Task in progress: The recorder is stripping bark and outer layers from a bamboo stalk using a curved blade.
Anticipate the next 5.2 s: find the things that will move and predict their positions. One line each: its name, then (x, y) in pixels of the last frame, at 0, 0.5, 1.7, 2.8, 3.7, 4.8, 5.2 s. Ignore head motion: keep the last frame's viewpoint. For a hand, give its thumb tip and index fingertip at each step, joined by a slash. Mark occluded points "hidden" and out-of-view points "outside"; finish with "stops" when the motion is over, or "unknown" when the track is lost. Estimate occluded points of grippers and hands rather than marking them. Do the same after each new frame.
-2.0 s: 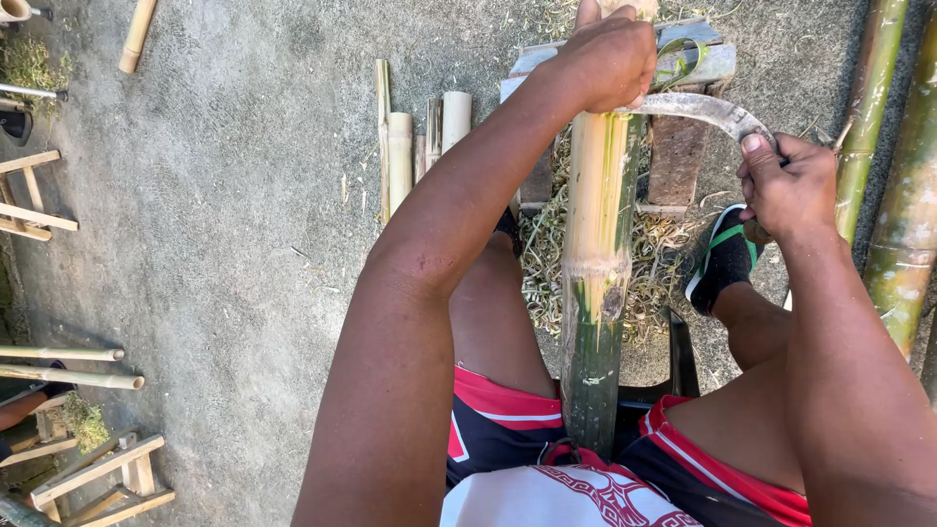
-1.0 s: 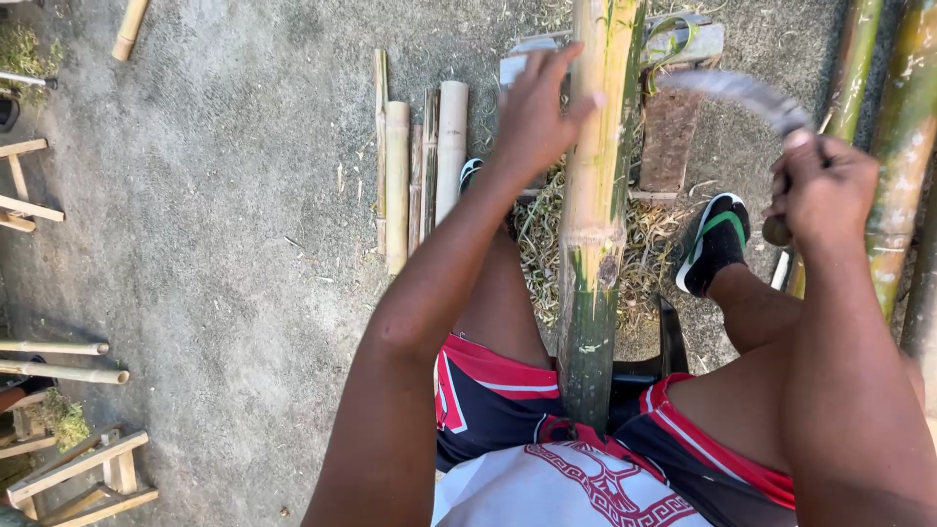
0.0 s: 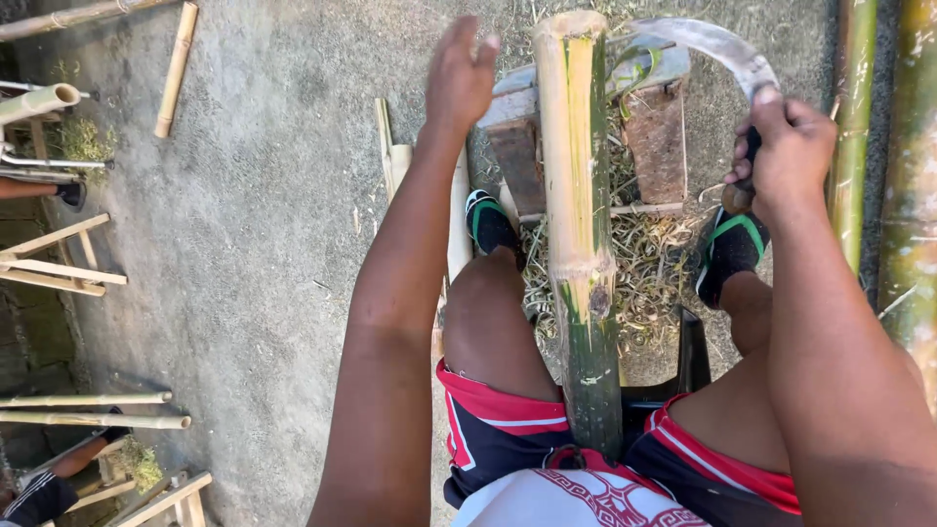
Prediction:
curved sickle blade with dark handle: (741, 57) (697, 99) (687, 151) (687, 113) (681, 139) (675, 172) (672, 193)
left hand: (481, 42)/(456, 19) (627, 73)/(628, 64) (608, 137)/(618, 142) (612, 100)/(608, 90) (602, 136)/(600, 130) (592, 175)/(587, 174) (589, 193)/(583, 194)
right hand: (765, 90)/(746, 126) (716, 115)/(708, 154) (706, 168)/(706, 201) (715, 133)/(709, 171) (708, 158)/(711, 191) (701, 191)/(708, 217) (694, 211)/(703, 236)

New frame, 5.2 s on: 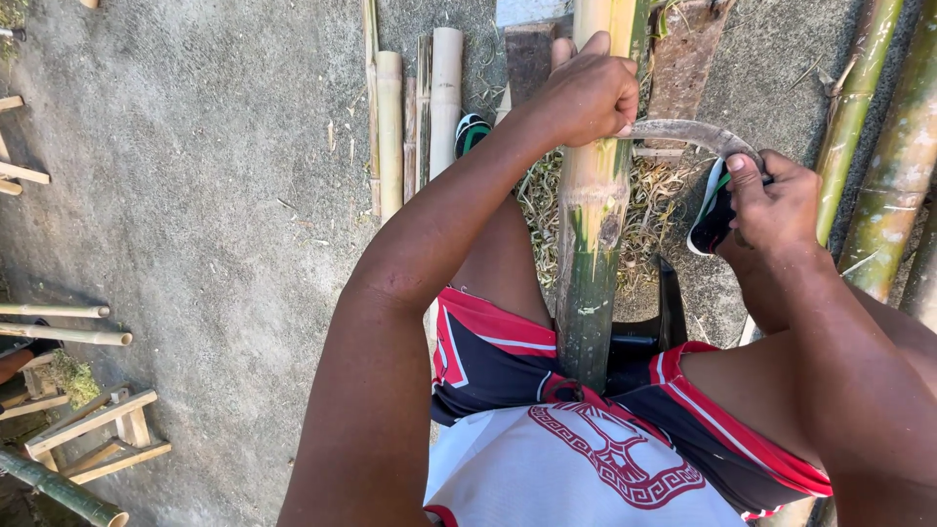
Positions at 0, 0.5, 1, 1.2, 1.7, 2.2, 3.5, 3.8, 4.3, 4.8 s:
curved sickle blade with dark handle: (713, 136) (696, 188) (722, 110) (719, 105) (712, 111) (707, 134) (717, 117) (716, 120) (705, 139) (696, 169)
left hand: (623, 130)/(618, 130) (609, 187)/(608, 193) (667, 68)/(662, 66) (649, 80)/(644, 79) (642, 87)/(644, 88) (631, 112)/(635, 122) (637, 96)/(631, 102) (634, 101)/(632, 105) (619, 125)/(614, 135) (617, 168)/(607, 171)
right hand: (731, 158)/(733, 186) (720, 203)/(723, 233) (749, 133)/(737, 170) (745, 130)/(732, 168) (734, 134)/(721, 169) (730, 156)/(721, 185) (739, 140)/(734, 168) (737, 145)/(733, 173) (727, 161)/(725, 187) (719, 187)/(721, 214)

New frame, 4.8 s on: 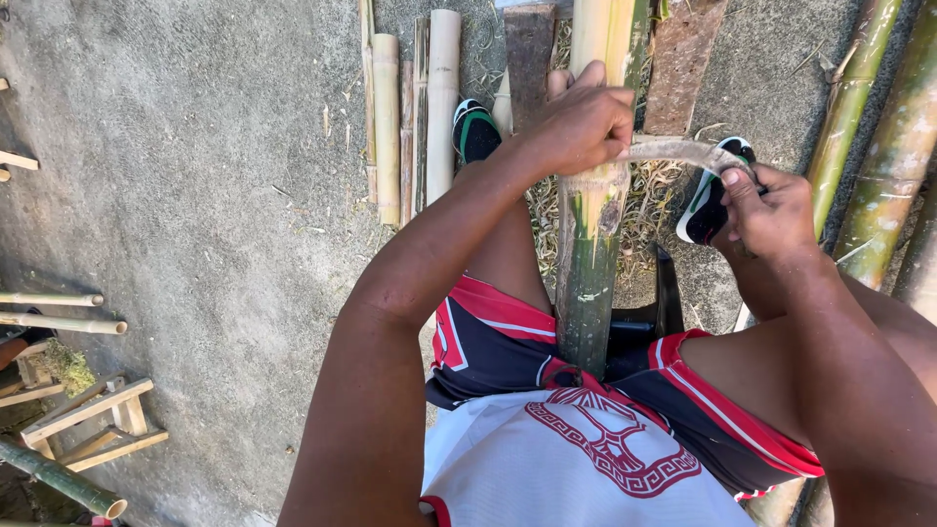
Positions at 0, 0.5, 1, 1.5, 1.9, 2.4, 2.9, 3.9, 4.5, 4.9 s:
curved sickle blade with dark handle: (703, 154) (844, 17) outside outside outside outside outside outside outside outside
left hand: (621, 153)/(611, 156) (593, 116)/(566, 72) (578, 20)/outside outside outside outside outside outside outside outside
right hand: (725, 173)/(727, 201) (873, 83)/(826, 131) outside/(805, 41) outside/(759, 19) outside/(759, 25) outside/(758, 31) outside/(753, 44) (769, 5)/(752, 60) (774, 0)/(760, 51) outside/(761, 40)

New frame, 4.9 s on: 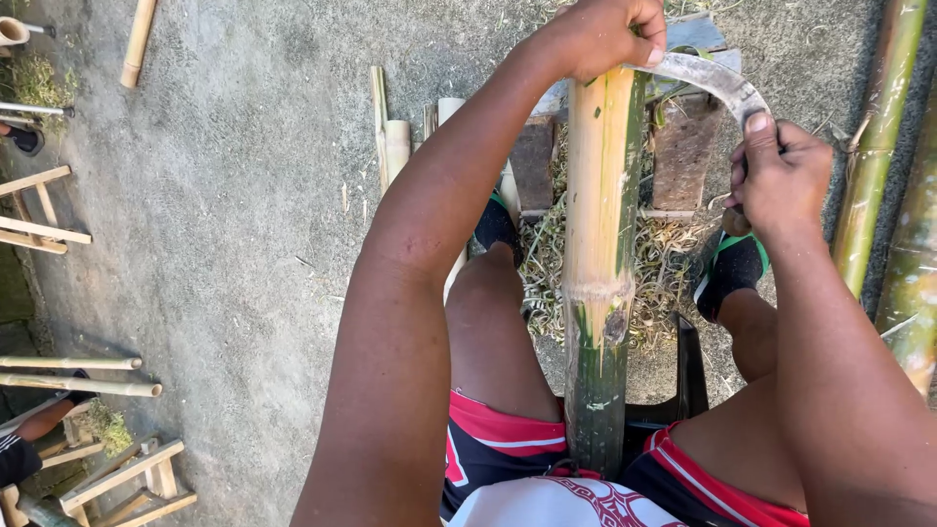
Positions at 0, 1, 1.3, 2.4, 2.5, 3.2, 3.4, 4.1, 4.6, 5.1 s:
curved sickle blade with dark handle: (729, 86) (729, 88) (730, 88) (718, 116) (726, 105) (723, 110) (721, 118) (721, 120) (712, 144) (704, 177)
left hand: (660, 56)/(656, 49) (658, 64)/(655, 53) (663, 60)/(658, 52) (635, 111)/(637, 96) (645, 88)/(646, 81) (643, 100)/(635, 90) (638, 107)/(631, 106) (639, 101)/(627, 97) (619, 129)/(616, 134) (617, 172)/(612, 172)
right hand: (755, 114)/(739, 158) (755, 116)/(740, 160) (754, 118)/(739, 159) (743, 137)/(742, 176) (754, 130)/(743, 168) (745, 137)/(743, 175) (750, 142)/(743, 178) (744, 145)/(740, 184) (733, 168)/(731, 202) (727, 202)/(727, 231)

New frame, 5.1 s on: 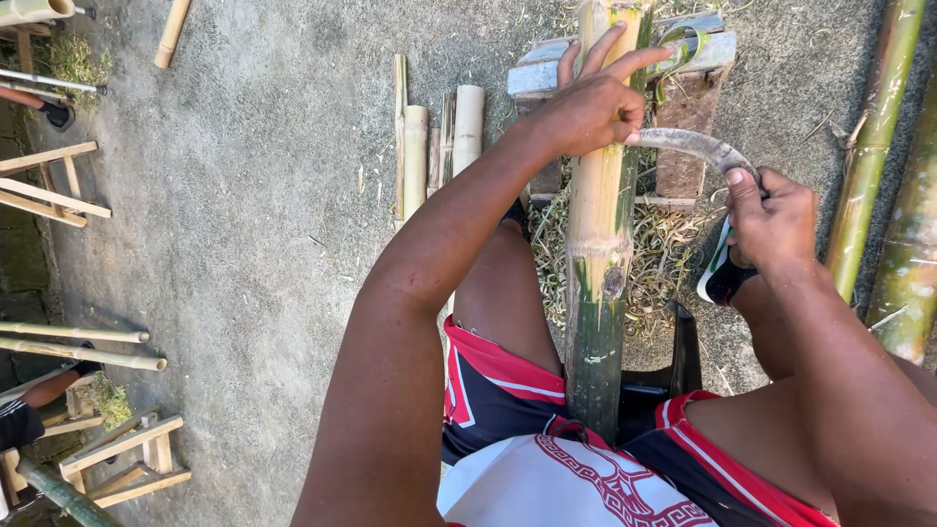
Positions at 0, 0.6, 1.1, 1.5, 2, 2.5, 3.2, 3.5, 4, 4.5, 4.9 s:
curved sickle blade with dark handle: (710, 148) (826, 75) (783, 33) (731, 63) (678, 91) (655, 109) (657, 105) (658, 105) (648, 101) stops
left hand: (628, 143)/(623, 142) (604, 180)/(580, 120) (531, 5)/outside (640, 57)/(629, 66) (600, 24)/(613, 54) (632, 42)/(618, 70) (633, 35)/(624, 73) (633, 35)/(625, 74) (624, 31)/(616, 70) (630, 42)/(620, 80) (628, 39)/(614, 79)
right hand: (731, 173)/(730, 202) (863, 124)/(829, 173) (814, 75)/(794, 110) (754, 85)/(748, 117) (710, 137)/(727, 107) (698, 142)/(715, 144) (696, 144)/(712, 146) (694, 138)/(710, 142) (688, 135)/(710, 138) (695, 138)/(709, 150) (687, 139)/(701, 145)

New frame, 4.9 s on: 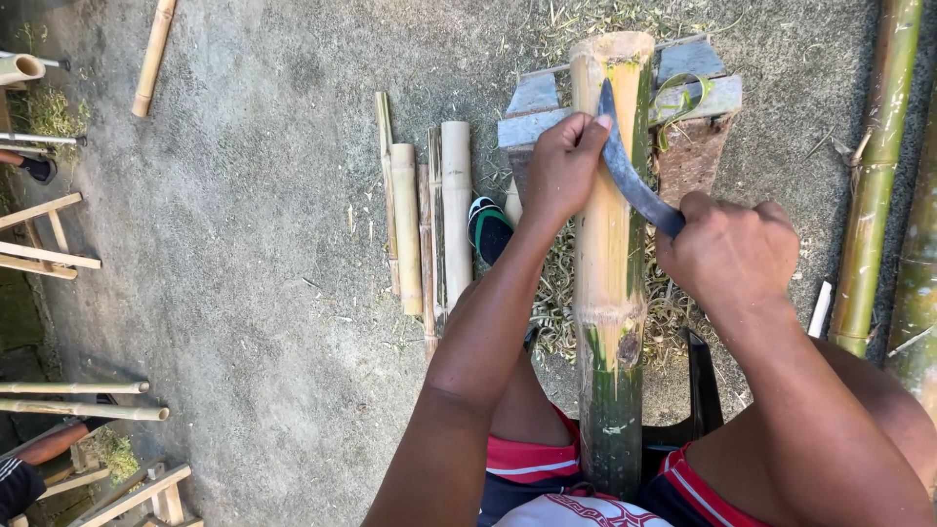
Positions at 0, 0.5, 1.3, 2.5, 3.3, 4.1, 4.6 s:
curved sickle blade with dark handle: (627, 180) (634, 174) (632, 175) (633, 178) (668, 80) (648, 120) (634, 69)
left hand: (606, 118)/(595, 155) (607, 106)/(601, 147) (609, 111)/(604, 146) (606, 113)/(594, 148) (547, 64)/(545, 71) (590, 113)/(585, 114) (579, 62)/(571, 65)
right hand: (675, 221)/(690, 227) (666, 214)/(686, 215) (674, 219)/(690, 221) (674, 223)/(693, 224) (696, 112)/(690, 133) (675, 128)/(679, 157) (660, 86)/(666, 112)

